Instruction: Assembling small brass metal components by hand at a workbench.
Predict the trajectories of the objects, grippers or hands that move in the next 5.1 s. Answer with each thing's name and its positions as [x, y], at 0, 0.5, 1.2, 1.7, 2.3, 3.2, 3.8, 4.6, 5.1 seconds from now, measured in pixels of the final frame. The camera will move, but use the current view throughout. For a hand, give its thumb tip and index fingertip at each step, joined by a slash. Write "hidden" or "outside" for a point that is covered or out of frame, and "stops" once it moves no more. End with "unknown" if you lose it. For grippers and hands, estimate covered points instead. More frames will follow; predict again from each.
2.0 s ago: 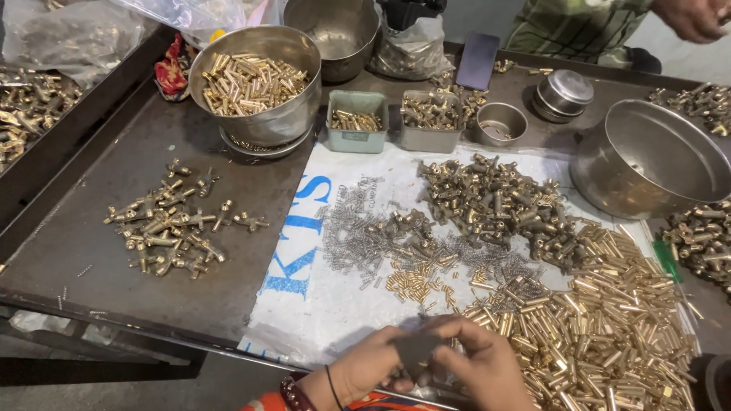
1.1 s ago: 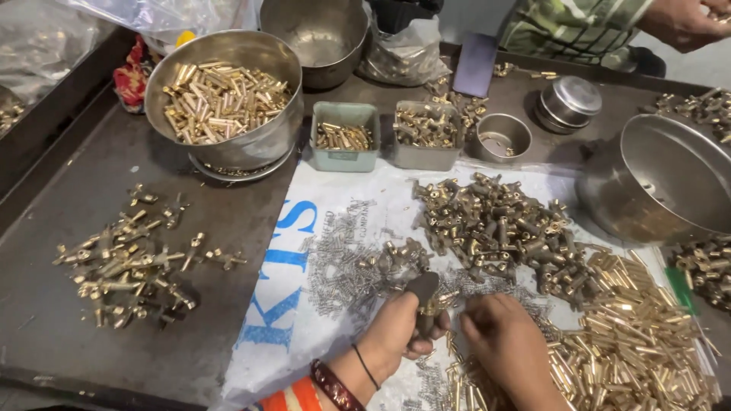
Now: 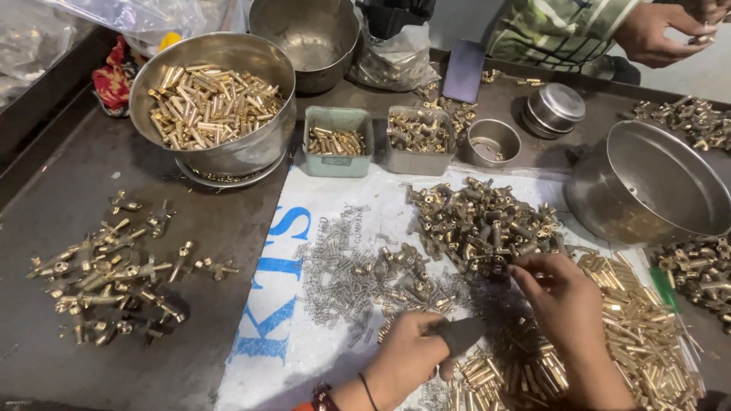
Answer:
brass valve fittings: [445, 356] [471, 303] [445, 321] [426, 295] [454, 324] [435, 303] [464, 355] [434, 337] [431, 345]
left hand: [457, 336]/[464, 344] [444, 310]/[461, 308] [434, 349]/[434, 300] [435, 312]/[442, 289] [450, 349]/[460, 317] [450, 323]/[456, 298] [465, 378]/[480, 352] [442, 313]/[455, 332] [434, 316]/[449, 332]
right hand: [514, 281]/[516, 270] [498, 306]/[499, 292] [480, 380]/[473, 351] [443, 361]/[444, 344] [490, 349]/[489, 330] [484, 349]/[482, 324] [508, 351]/[501, 336] [469, 335]/[470, 319] [467, 341]/[473, 330]

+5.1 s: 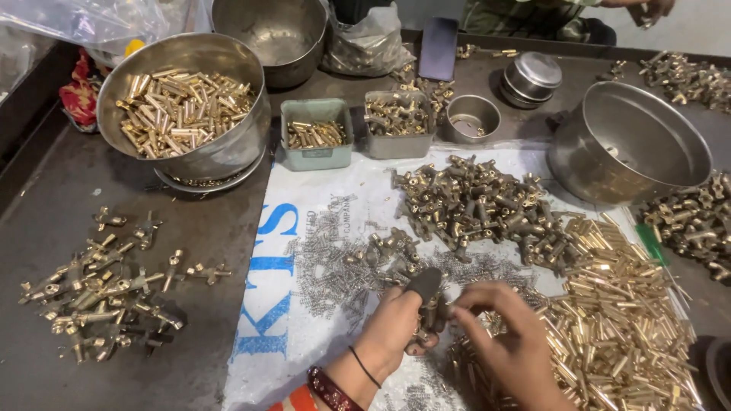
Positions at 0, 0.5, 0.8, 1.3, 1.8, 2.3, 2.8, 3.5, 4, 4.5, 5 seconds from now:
brass valve fittings: [425, 322] [438, 334] [437, 332] [428, 323] [444, 317] [447, 330] [448, 333] [452, 331] [456, 329] [463, 348] [440, 333]
small brass pin: hidden hidden hidden hidden hidden hidden hidden [485, 310] [470, 321] [475, 340] hidden
left hand: [425, 294]/[442, 308] [446, 306]/[455, 322] [444, 305]/[447, 329] [440, 302]/[453, 293] [442, 337]/[456, 308] [458, 351]/[467, 338] [458, 354]/[463, 334] [473, 350]/[470, 328] [466, 347]/[467, 321] [472, 371]/[489, 359] [444, 307]/[459, 314]
right hand: [458, 314]/[463, 302] [453, 331]/[459, 317] [536, 259]/[540, 251] [499, 290]/[500, 276] [477, 313]/[480, 297] [481, 330]/[471, 321] [440, 286]/[435, 270] [505, 310]/[494, 290] [494, 324]/[488, 308] [491, 345]/[489, 321] [523, 302]/[521, 281]

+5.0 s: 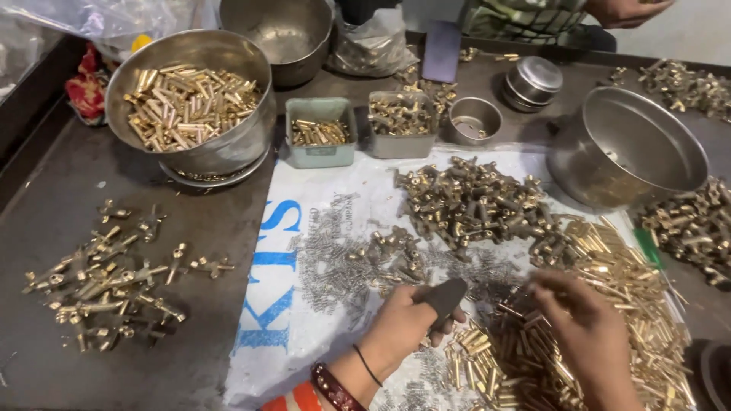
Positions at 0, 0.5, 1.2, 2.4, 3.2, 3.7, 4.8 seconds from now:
brass valve fittings: [440, 325] [434, 320] [436, 330] [450, 329] [432, 324] [449, 337] [426, 285]
left hand: [445, 300]/[460, 308] [440, 278]/[453, 309] [438, 300]/[441, 310] [451, 299]/[453, 322] [446, 288]/[456, 311] [458, 299]/[472, 319] [438, 302]/[446, 281]
right hand: [523, 298]/[521, 277] [477, 314]/[478, 299] [464, 334]/[464, 316] [472, 334]/[474, 321] [478, 338]/[487, 321] [477, 336]/[471, 319] [453, 312]/[456, 295]

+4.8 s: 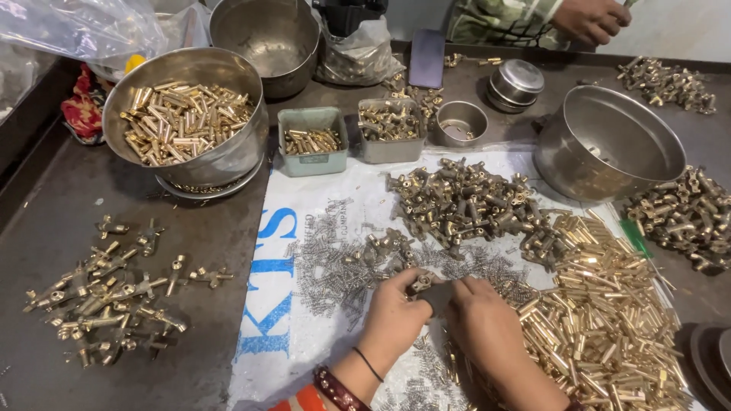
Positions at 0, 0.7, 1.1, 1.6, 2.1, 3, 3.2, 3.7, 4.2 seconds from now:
brass valve fittings: [421, 284] [449, 327] [452, 328] [454, 329] [449, 328] [421, 320] [415, 314] [415, 317] [425, 333]
left hand: [433, 301]/[440, 280] [462, 344]/[466, 324] [467, 347]/[471, 331] [463, 347]/[468, 330] [466, 348]/[471, 331] [429, 278]/[442, 300] [420, 274]/[433, 294] [421, 269]/[440, 304] [438, 294]/[447, 321]
right hand: [450, 310]/[452, 293] [484, 317]/[477, 306] [481, 321]/[473, 308] [483, 323]/[473, 310] [479, 324]/[471, 309] [468, 323]/[463, 307] [454, 322]/[452, 308] [457, 313]/[455, 301] [453, 324]/[457, 313]

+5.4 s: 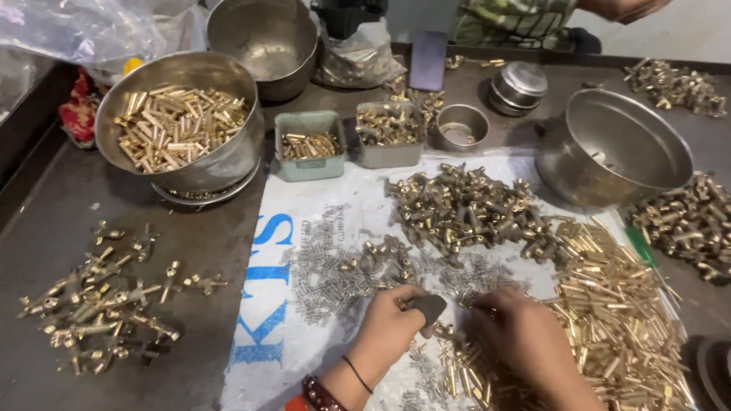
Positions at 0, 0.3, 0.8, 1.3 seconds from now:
brass valve fittings: [411, 308] [421, 307] [439, 304] [441, 322]
left hand: [427, 312]/[436, 303] [429, 353]/[445, 315] [449, 316]/[452, 304] [458, 346]/[461, 313]
right hand: [471, 311]/[472, 294] [467, 312]/[473, 303] [495, 313]/[485, 291] [475, 330]/[468, 312]

